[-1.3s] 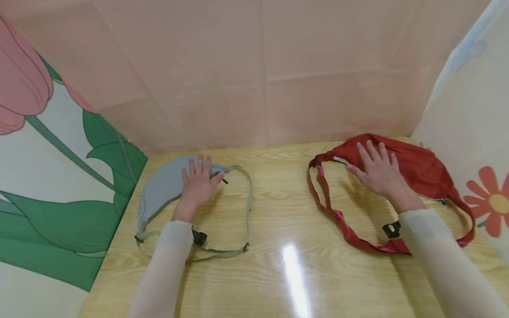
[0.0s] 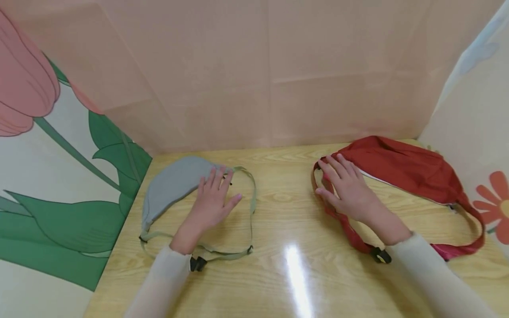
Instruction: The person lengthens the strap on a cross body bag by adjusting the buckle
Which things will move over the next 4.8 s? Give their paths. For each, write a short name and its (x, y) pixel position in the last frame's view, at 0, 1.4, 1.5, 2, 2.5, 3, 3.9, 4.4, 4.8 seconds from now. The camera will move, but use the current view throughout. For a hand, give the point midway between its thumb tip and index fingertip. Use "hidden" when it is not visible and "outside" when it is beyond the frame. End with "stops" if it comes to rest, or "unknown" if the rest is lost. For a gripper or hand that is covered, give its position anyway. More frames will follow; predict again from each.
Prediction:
left hand: (245, 183) (251, 241) (250, 243) (250, 252) (245, 241) (239, 215) (242, 210) stops
right hand: (328, 177) (272, 213) (269, 216) (260, 227) (262, 226) (262, 212) (249, 210) (248, 208) (249, 204)

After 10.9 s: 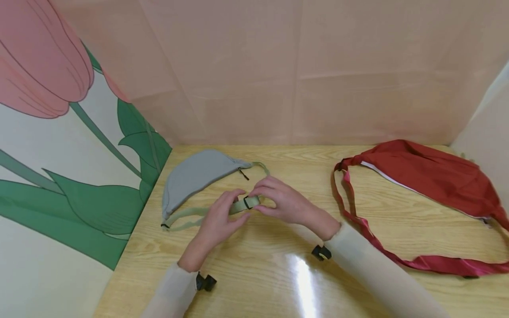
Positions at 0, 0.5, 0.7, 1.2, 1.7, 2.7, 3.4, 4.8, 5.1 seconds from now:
left hand: (256, 204) (256, 204) (254, 204) (253, 204) (254, 206) (248, 206) (246, 205) (238, 198) (233, 194)
right hand: (262, 203) (263, 201) (265, 200) (263, 201) (259, 202) (260, 201) (258, 199) (256, 190) (256, 190)

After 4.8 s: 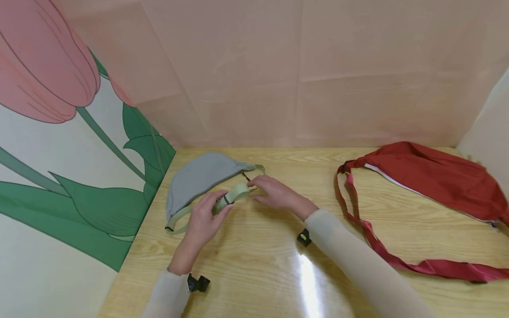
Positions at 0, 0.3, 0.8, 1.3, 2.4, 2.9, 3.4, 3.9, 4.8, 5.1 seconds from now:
left hand: (239, 200) (235, 196) (227, 190) (225, 190) (227, 191) (224, 191) (222, 190) (220, 192) (223, 197) (232, 203)
right hand: (259, 192) (258, 192) (259, 191) (261, 186) (269, 183) (275, 181) (281, 178) stops

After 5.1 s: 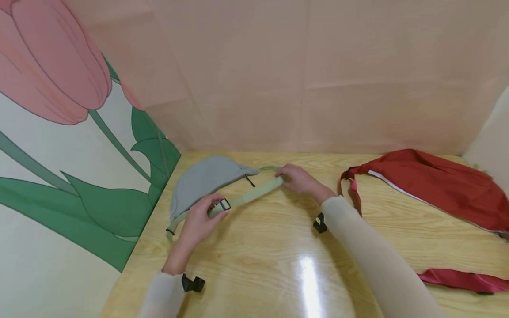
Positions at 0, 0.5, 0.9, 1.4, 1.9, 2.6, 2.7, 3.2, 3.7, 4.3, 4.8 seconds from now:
left hand: (236, 206) (247, 214) (252, 216) (252, 216) (250, 218) (249, 222) (249, 223) (223, 208) (200, 201) (200, 198) (198, 194)
right hand: (288, 181) (285, 185) (273, 196) (264, 208) (255, 213) (259, 219) (259, 219) (264, 220) (267, 223) (278, 227) (287, 225)

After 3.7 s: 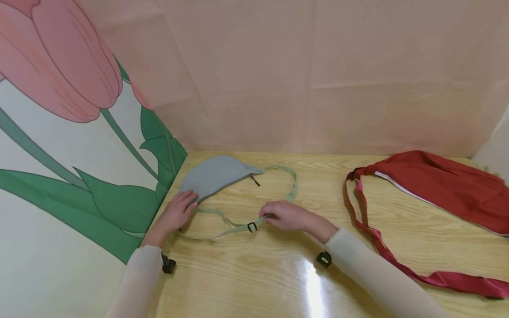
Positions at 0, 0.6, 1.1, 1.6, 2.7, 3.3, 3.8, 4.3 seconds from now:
left hand: (206, 199) (206, 196) (203, 193) (203, 191) (221, 186) (256, 184) (294, 193) (330, 207)
right hand: (272, 222) (282, 226) (291, 224) (291, 221) (300, 213) (326, 203) (363, 208) (399, 219)

